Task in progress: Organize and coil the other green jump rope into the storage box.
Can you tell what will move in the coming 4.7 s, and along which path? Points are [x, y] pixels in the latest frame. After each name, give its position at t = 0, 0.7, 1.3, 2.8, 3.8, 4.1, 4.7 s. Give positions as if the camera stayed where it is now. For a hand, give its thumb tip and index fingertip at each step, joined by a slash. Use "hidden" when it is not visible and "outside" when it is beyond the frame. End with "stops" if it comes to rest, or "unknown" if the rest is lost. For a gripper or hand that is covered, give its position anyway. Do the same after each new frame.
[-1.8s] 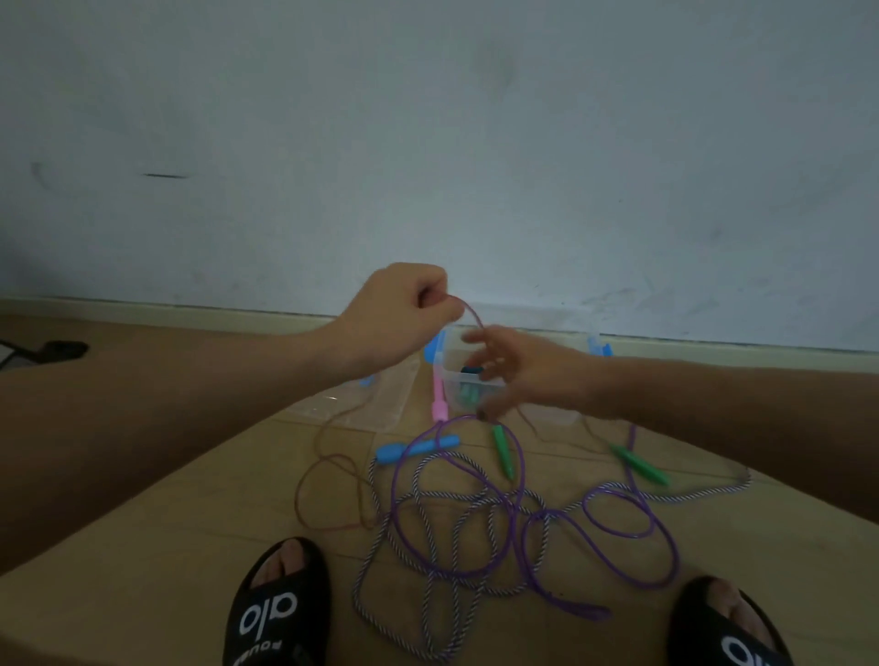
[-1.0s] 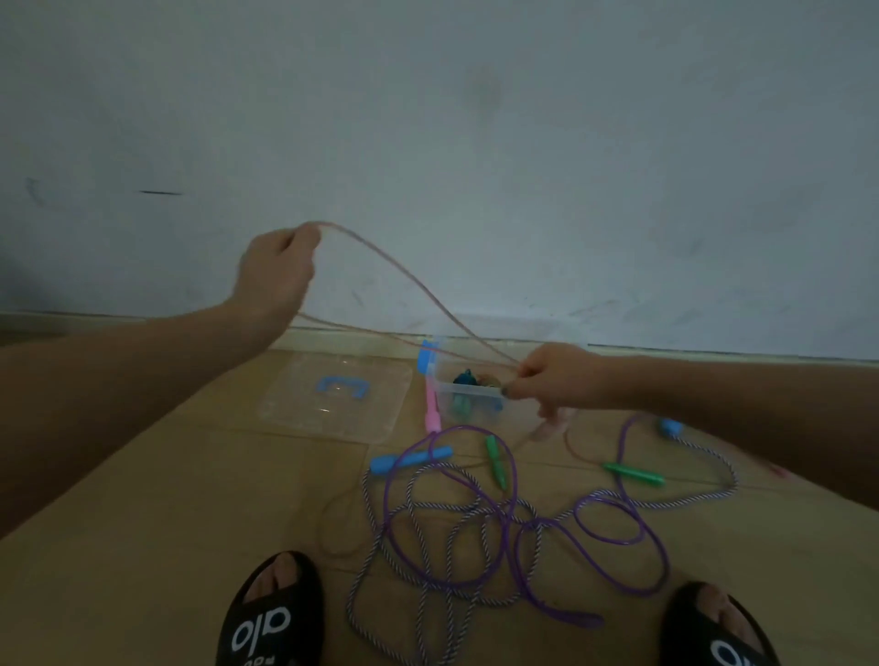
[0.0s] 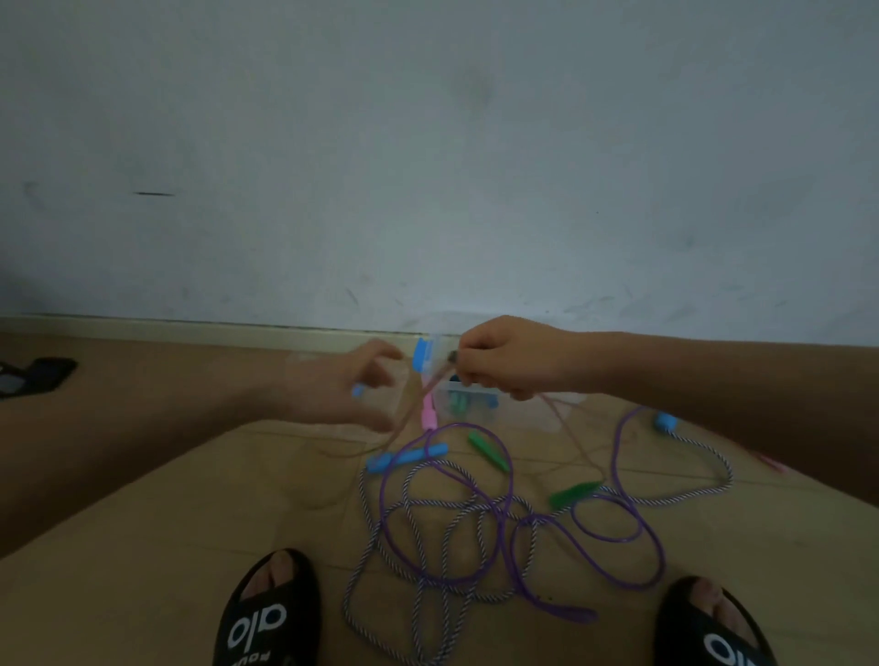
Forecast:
green-handled jump rope with reddish cord: [442, 373] [434, 391] [437, 377] [501, 406] [459, 396] [434, 363] [444, 367]
left hand: [388, 423]/[398, 367] [426, 384]/[433, 382] [383, 372]/[368, 389] [346, 341]/[331, 359] [486, 399]/[489, 372] [431, 398]/[433, 383] [444, 381]/[421, 376]
right hand: [457, 357]/[468, 383] [436, 352]/[450, 383] [455, 367]/[473, 399] [452, 401]/[451, 417] [446, 334]/[425, 356] [442, 327]/[471, 333] [461, 317]/[480, 346]

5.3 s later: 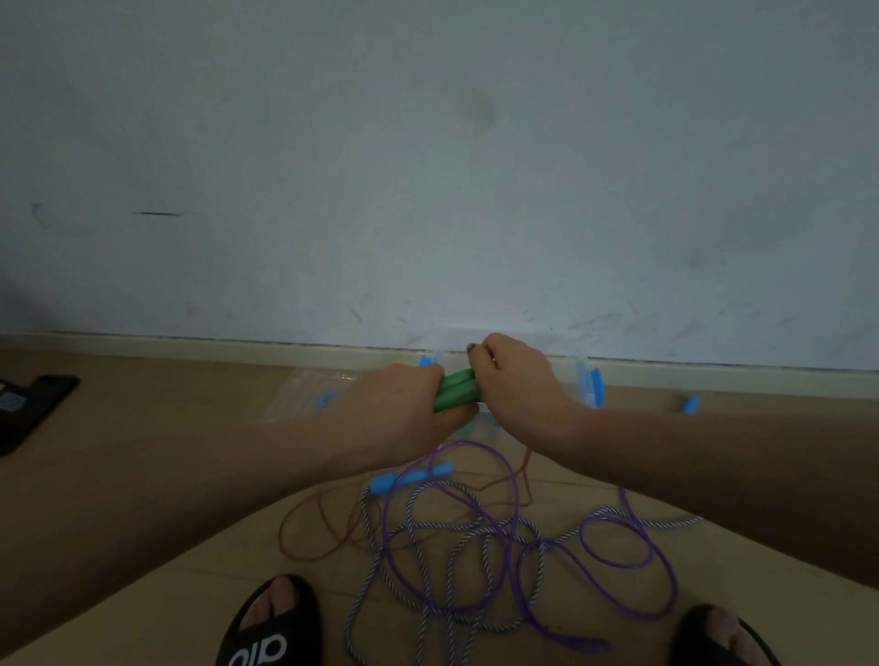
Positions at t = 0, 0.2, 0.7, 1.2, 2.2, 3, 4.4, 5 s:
green-handled jump rope with reddish cord: [456, 390] [451, 390] [414, 395] [417, 412] [404, 391] [446, 413] [450, 413] [405, 407]
left hand: [474, 400]/[435, 400] [461, 398]/[425, 399] [412, 399]/[383, 408] [448, 439]/[418, 394] [419, 396]/[396, 398] [452, 441]/[445, 391] [431, 413]/[438, 391] [387, 416]/[398, 411]
right hand: [475, 340]/[487, 373] [465, 341]/[476, 375] [447, 425]/[436, 424] [427, 412]/[453, 435] [425, 388]/[439, 426] [430, 364]/[458, 393] [417, 366]/[451, 409] [401, 413]/[446, 453]

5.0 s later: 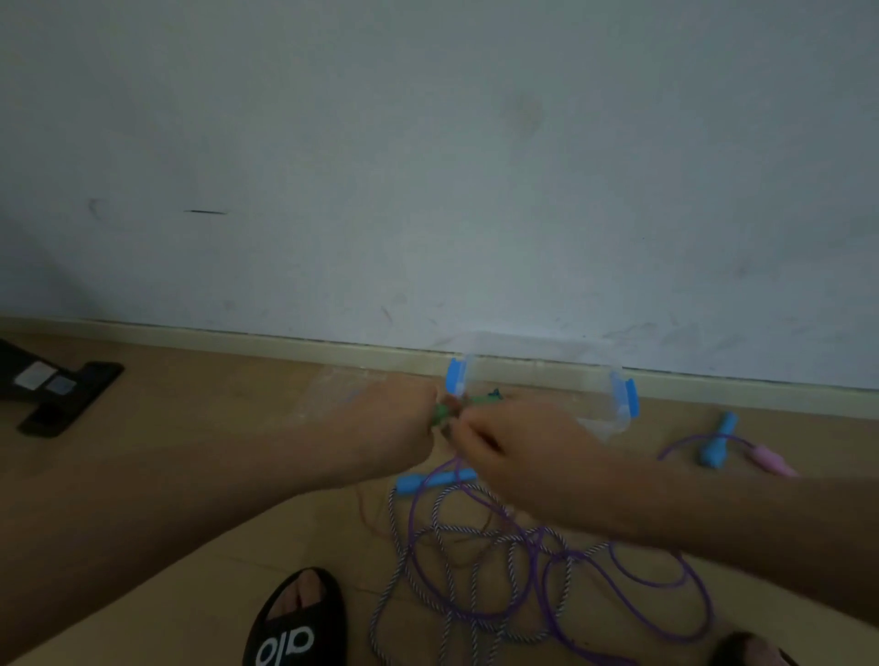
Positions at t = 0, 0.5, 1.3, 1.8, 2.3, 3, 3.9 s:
green-handled jump rope with reddish cord: [445, 411] [494, 398] [465, 424] [483, 392] [444, 403] [481, 394] [482, 423]
left hand: [424, 419]/[434, 414] [469, 404]/[479, 390] [435, 427]/[438, 430] [473, 418]/[473, 414] [436, 425]/[439, 424] [471, 419]/[468, 423] [478, 429]/[481, 399]
right hand: [444, 417]/[489, 460] [456, 336]/[507, 366] [435, 363]/[488, 398] [487, 389]/[494, 418] [450, 369]/[496, 418] [490, 388]/[514, 431] [468, 367]/[518, 397]

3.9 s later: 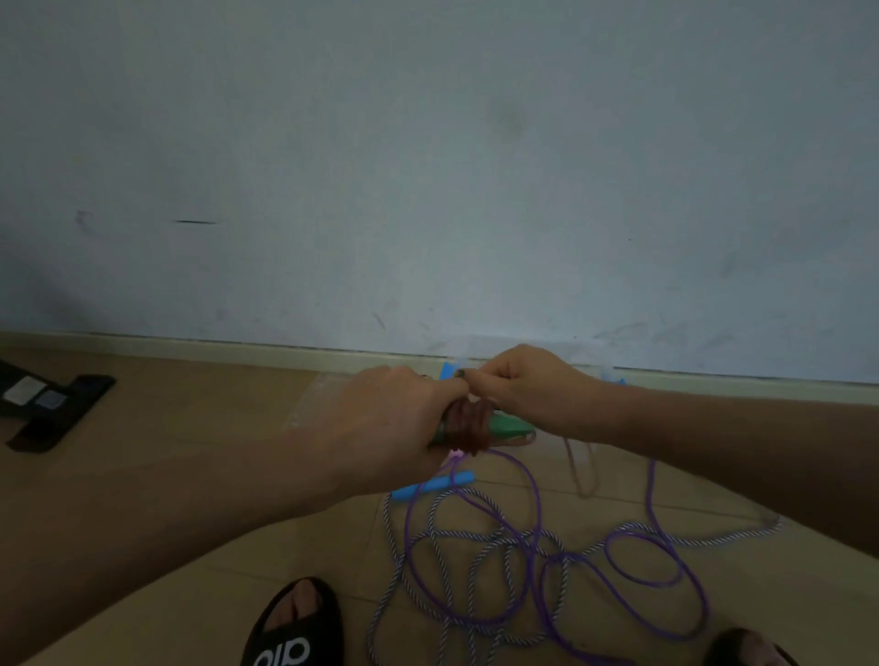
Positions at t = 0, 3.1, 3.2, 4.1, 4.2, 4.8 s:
green-handled jump rope with reddish cord: [471, 427] [504, 453] [484, 443] [476, 424] [477, 423] [487, 402]
right hand: [457, 372]/[506, 400] [444, 407]/[472, 443] [446, 388]/[497, 413] [461, 388]/[490, 419] [466, 389]/[484, 418] [477, 396]/[464, 402]

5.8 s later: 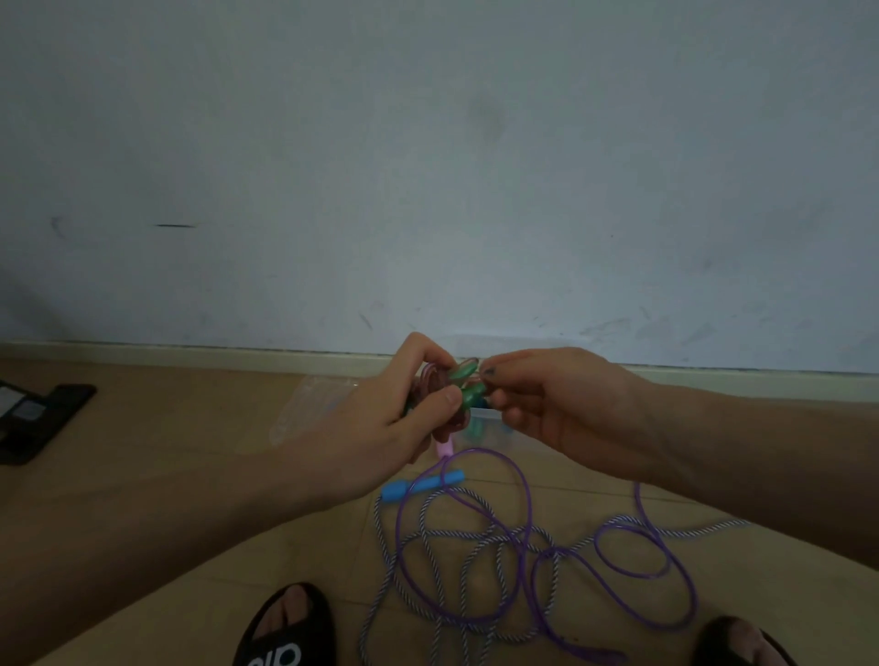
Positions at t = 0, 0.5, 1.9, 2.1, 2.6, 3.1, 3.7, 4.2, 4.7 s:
green-handled jump rope with reddish cord: [449, 384] [445, 379] [458, 372] [460, 370] [459, 367] [457, 364] [467, 362] [468, 366] [473, 366]
left hand: [457, 386]/[456, 376] [459, 381]/[457, 367] [472, 369]/[470, 366] [472, 367]/[470, 364] [472, 366]/[468, 362] [468, 362]/[467, 360] [483, 355]/[477, 352] [474, 359]/[475, 362] [483, 359]/[481, 362]
right hand: [482, 375]/[469, 376] [486, 371]/[476, 370] [485, 374]/[487, 373] [489, 372]/[491, 374] [488, 358]/[495, 364] [491, 353]/[479, 362] [500, 342]/[479, 353] [496, 358]/[483, 364] [500, 350]/[484, 368]

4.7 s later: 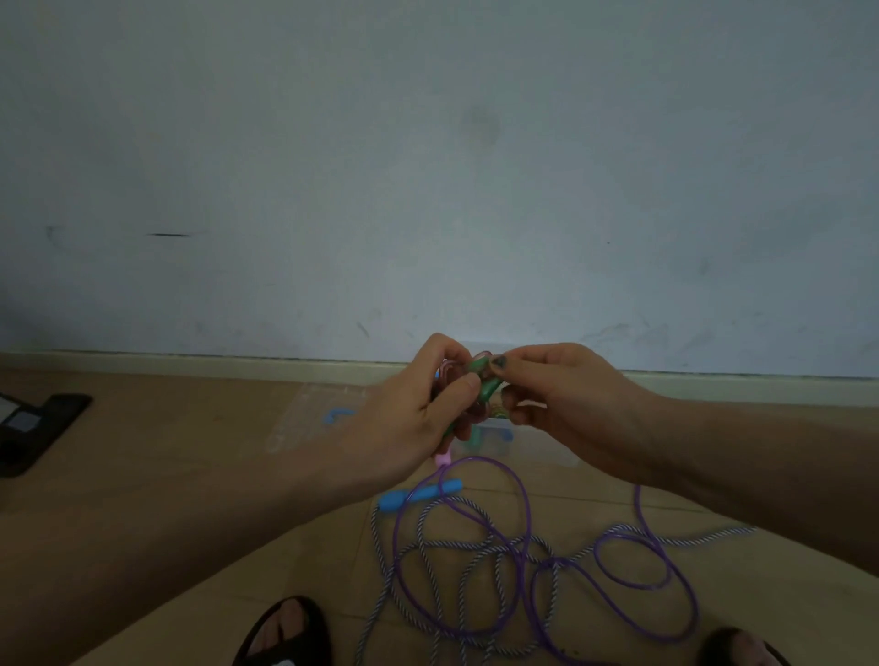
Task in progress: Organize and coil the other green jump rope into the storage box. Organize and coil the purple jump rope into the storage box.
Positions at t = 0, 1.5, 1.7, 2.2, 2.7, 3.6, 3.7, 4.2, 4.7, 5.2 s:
green-handled jump rope with reddish cord: [467, 379] [532, 400] [525, 409] [525, 419] stops
purple jump rope with pink handles: [526, 559] [526, 559] [526, 559] [526, 559] [526, 559] [520, 548] [522, 542] [515, 492] [513, 390] [556, 460]
left hand: [476, 372]/[475, 374] [500, 406]/[498, 405] [500, 419]/[495, 419] [492, 403]/[487, 406] [472, 438]/[465, 440] [456, 512]/[461, 497] [454, 510]/[463, 489] [477, 471]/[492, 432] [399, 354]/[376, 377] [484, 403]/[482, 413]
right hand: [495, 362]/[478, 380] [525, 401]/[532, 402] [520, 407]/[533, 410] [523, 408]/[530, 401] [511, 488]/[505, 480] [506, 579]/[520, 582] [508, 553]/[512, 552] [497, 462]/[488, 442] [535, 418]/[557, 438] [468, 374]/[482, 402]

